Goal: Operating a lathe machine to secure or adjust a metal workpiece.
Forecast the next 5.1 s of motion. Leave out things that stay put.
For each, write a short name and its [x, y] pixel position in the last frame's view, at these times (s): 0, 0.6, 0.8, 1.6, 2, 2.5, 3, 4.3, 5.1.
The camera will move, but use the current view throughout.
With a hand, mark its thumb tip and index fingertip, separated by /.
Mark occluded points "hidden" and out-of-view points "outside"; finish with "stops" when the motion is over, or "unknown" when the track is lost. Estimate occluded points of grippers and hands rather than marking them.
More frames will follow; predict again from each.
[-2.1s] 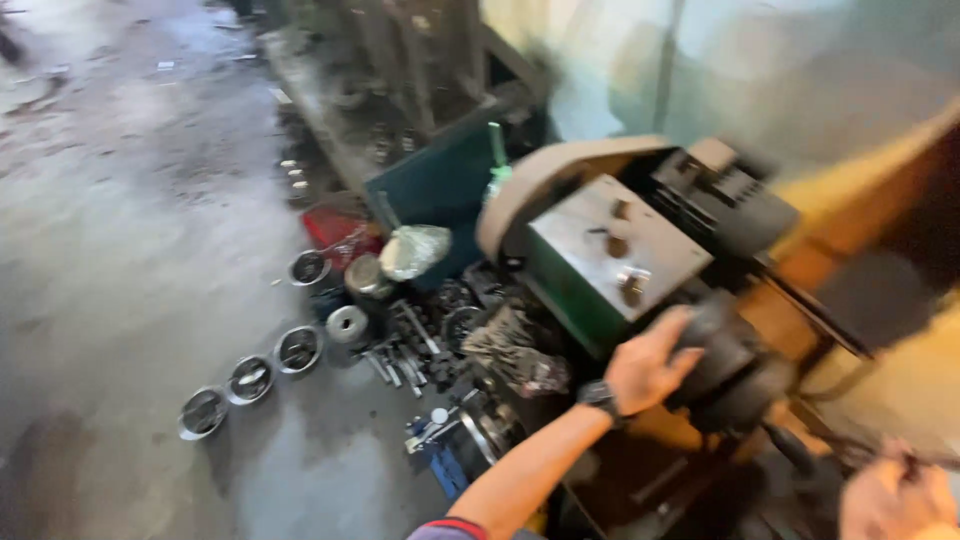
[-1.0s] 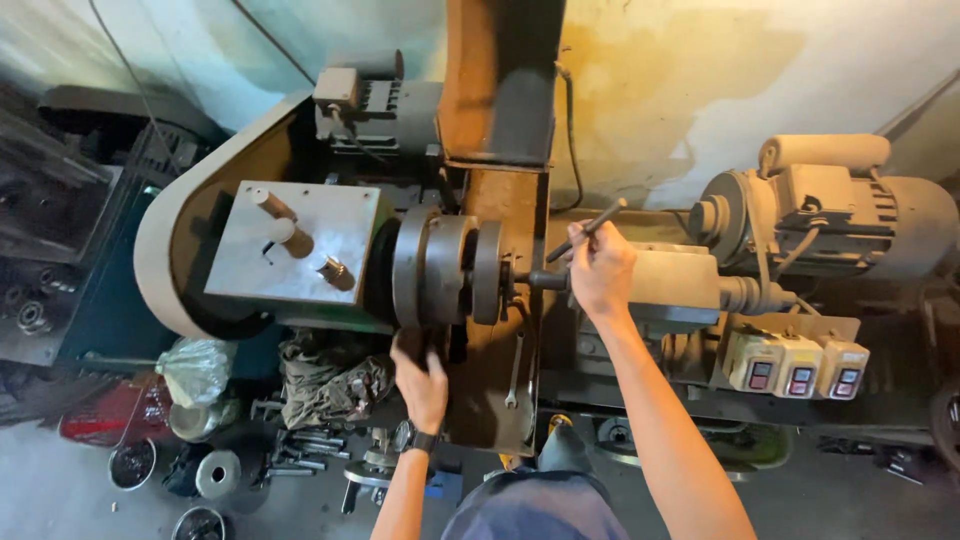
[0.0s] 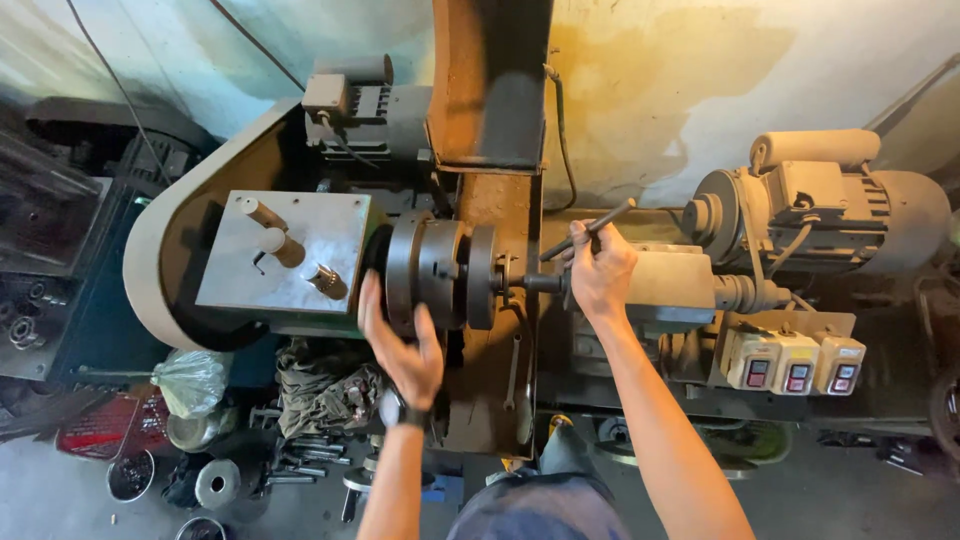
T-handle chuck key: [588, 229] [554, 194] [515, 188] [586, 192] [578, 210] [579, 207] [583, 205] [594, 194] [587, 202]
left hand: [422, 303]/[380, 280] [422, 227]/[395, 210] [430, 217]/[406, 229] [423, 227]/[401, 225] [430, 356]/[402, 336] [422, 229]/[401, 216] [423, 304]/[380, 281] [423, 222]/[401, 220] [417, 224]/[395, 207]
right hand: [575, 225]/[575, 231] [544, 189]/[544, 200] [504, 186]/[512, 202] [577, 191]/[579, 201] [568, 209]/[573, 212] [569, 207]/[576, 210] [575, 207]/[572, 207] [580, 190]/[581, 197] [576, 201]/[581, 198]

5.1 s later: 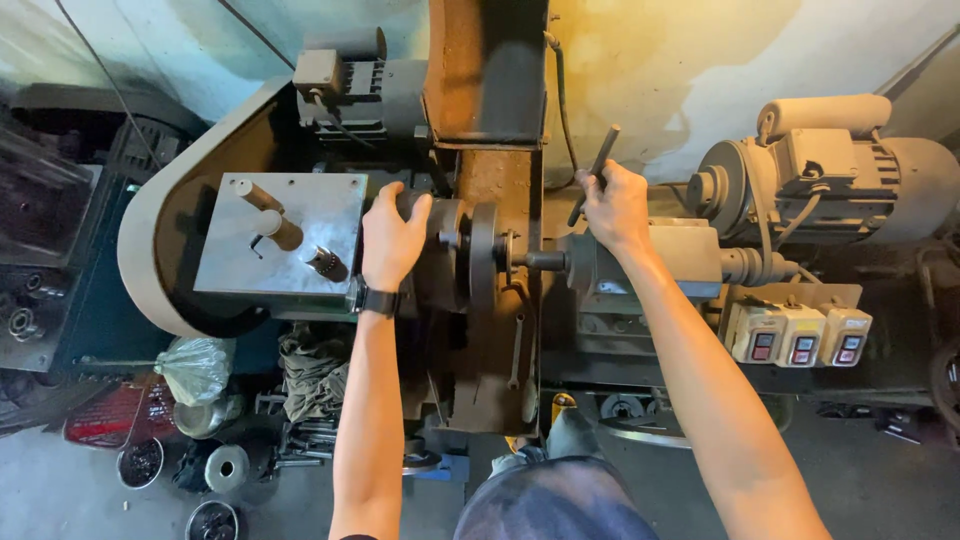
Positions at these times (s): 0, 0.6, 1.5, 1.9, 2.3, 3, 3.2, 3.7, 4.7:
T-handle chuck key: [594, 175] [598, 172] [517, 164] [601, 153] [608, 175] [604, 176] [603, 174] [606, 174] [529, 153]
left hand: [418, 201]/[395, 184] [424, 308]/[384, 294] [433, 190]/[411, 203] [430, 196]/[405, 195] [428, 324]/[396, 304] [415, 264]/[382, 240] [427, 323]/[399, 305] [415, 234]/[384, 208] [433, 189]/[410, 200]
right hand: [582, 174]/[587, 172] [590, 171]/[588, 174] [502, 163]/[514, 182] [585, 148]/[586, 160] [605, 174]/[598, 170] [596, 175]/[596, 176] [594, 174]/[594, 177] [600, 172]/[596, 172] [522, 150]/[526, 163]

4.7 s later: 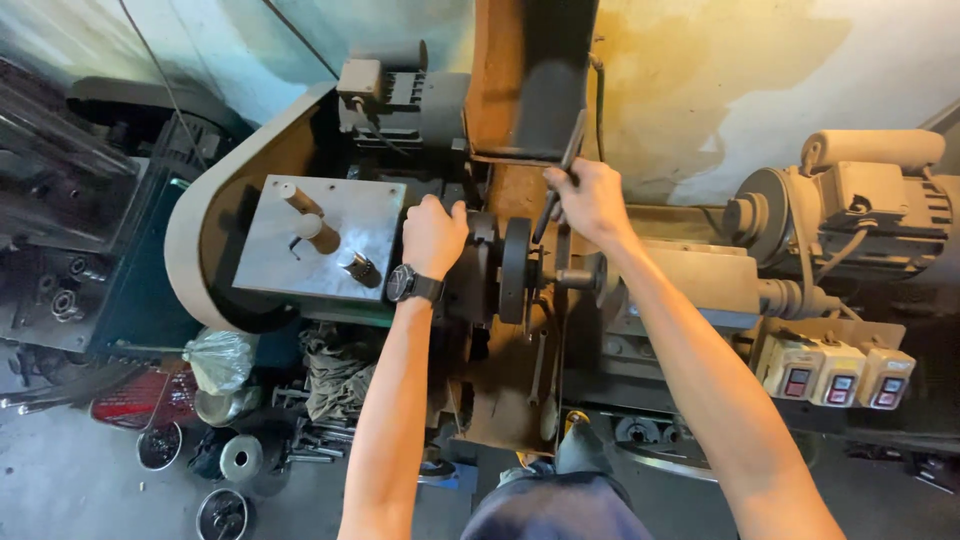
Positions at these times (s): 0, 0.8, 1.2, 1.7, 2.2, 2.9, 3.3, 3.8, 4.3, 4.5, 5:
T-handle chuck key: [559, 172] [639, 165] [646, 192] [642, 367] [519, 385] stops
small steel wrench: [537, 368] [537, 368] [537, 368] [537, 368] [537, 370] [538, 373] [559, 345] [547, 310] [545, 308] [545, 311] [556, 331]
left hand: [460, 203]/[436, 212] [455, 212]/[431, 217] [455, 362]/[436, 340] [452, 229]/[433, 210] [458, 199]/[431, 210] [460, 202]/[430, 206] [453, 214]/[432, 207] [450, 233]/[428, 217] [450, 234]/[426, 218] [450, 235]/[426, 219] [447, 310]/[412, 293]
right hand: [553, 170]/[556, 183] [623, 165]/[627, 178] [636, 191]/[637, 195] [639, 362]/[615, 352] [538, 353]/[537, 344] [545, 345]/[550, 335] [560, 312]/[564, 302] [549, 290]/[547, 277] [544, 290]/[544, 278] [544, 291]/[543, 280] [557, 307]/[558, 297]

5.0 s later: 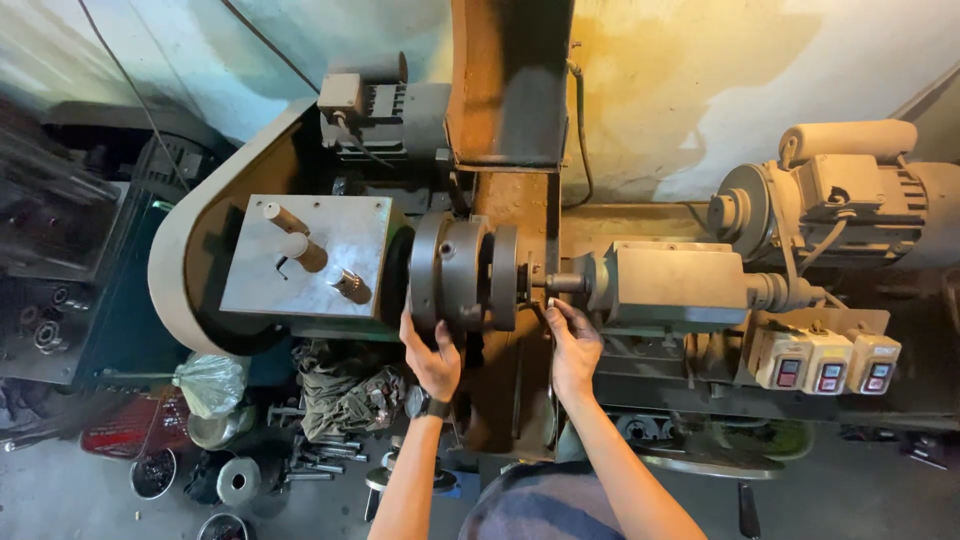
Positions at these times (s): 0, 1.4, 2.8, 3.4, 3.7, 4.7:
T-handle chuck key: [518, 395] hidden hidden [497, 392] [574, 376] [581, 363]
small steel wrench: [552, 336] [556, 330] [544, 370] stops
left hand: [441, 320]/[405, 305] [440, 261]/[414, 242] [444, 239]/[416, 229] [439, 211]/[414, 213] [435, 274]/[408, 255] [442, 276]/[417, 259]
right hand: [552, 312]/[553, 301] [557, 308]/[557, 298] [542, 334]/[545, 330] [516, 403]/[508, 394] [574, 376]/[573, 369] [575, 360]/[569, 363]

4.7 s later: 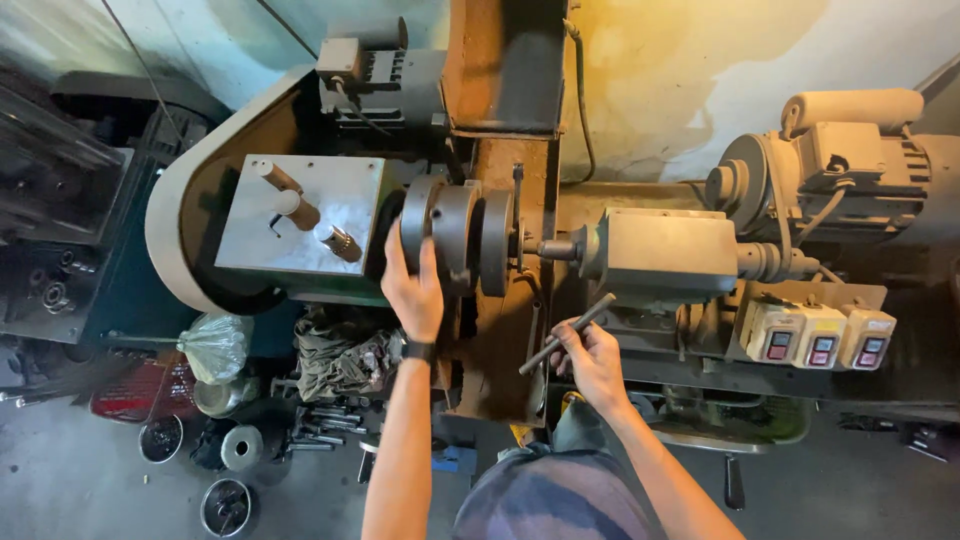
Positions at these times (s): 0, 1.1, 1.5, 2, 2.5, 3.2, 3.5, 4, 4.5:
T-handle chuck key: [567, 333] [525, 152] [541, 143] [605, 160] [591, 168] [593, 170] [594, 152] [527, 154] [614, 161]
left hand: [430, 241]/[406, 224] [442, 178]/[417, 188] [443, 181]/[414, 186] [434, 289]/[401, 268] [443, 174]/[415, 158] [438, 274]/[393, 250] [441, 179]/[420, 180] [446, 173]/[420, 186] [433, 201]/[413, 197]
right hand: [562, 330]/[556, 334] [510, 154]/[523, 171] [530, 141]/[537, 158] [594, 159]/[593, 160] [588, 168]/[585, 166] [587, 167]/[586, 167] [579, 151]/[577, 156] [511, 153]/[520, 172] [604, 154]/[603, 156]

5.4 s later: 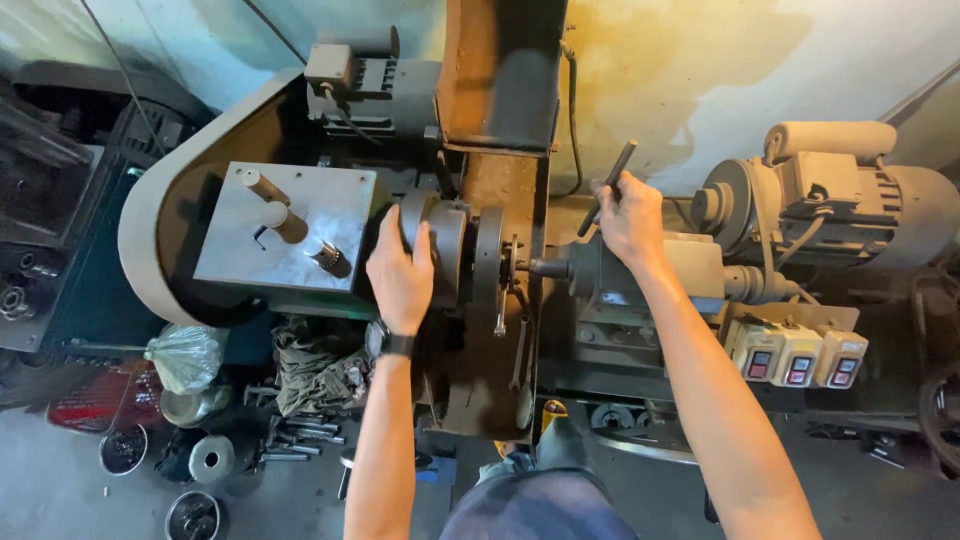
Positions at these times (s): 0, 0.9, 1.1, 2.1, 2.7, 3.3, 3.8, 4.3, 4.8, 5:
T-handle chuck key: [607, 187] [612, 187] [613, 190] [611, 188] [523, 164] [593, 157] [611, 193] stops
left hand: [422, 227]/[396, 207] [426, 218]/[402, 206] [424, 299]/[394, 278] [419, 285]/[388, 268] [437, 197]/[414, 211] [435, 200]/[410, 210] [432, 343]/[403, 322] [438, 208]/[414, 200] [434, 321]/[396, 303] [441, 208]/[407, 182]
right hand: [602, 187]/[598, 184] [609, 186]/[603, 185] [607, 188]/[603, 186] [605, 185]/[602, 184] [512, 167]/[519, 183] [579, 154]/[581, 171] [604, 189]/[608, 191] [601, 189]/[611, 191] [597, 193]/[618, 201] [594, 193]/[612, 199]

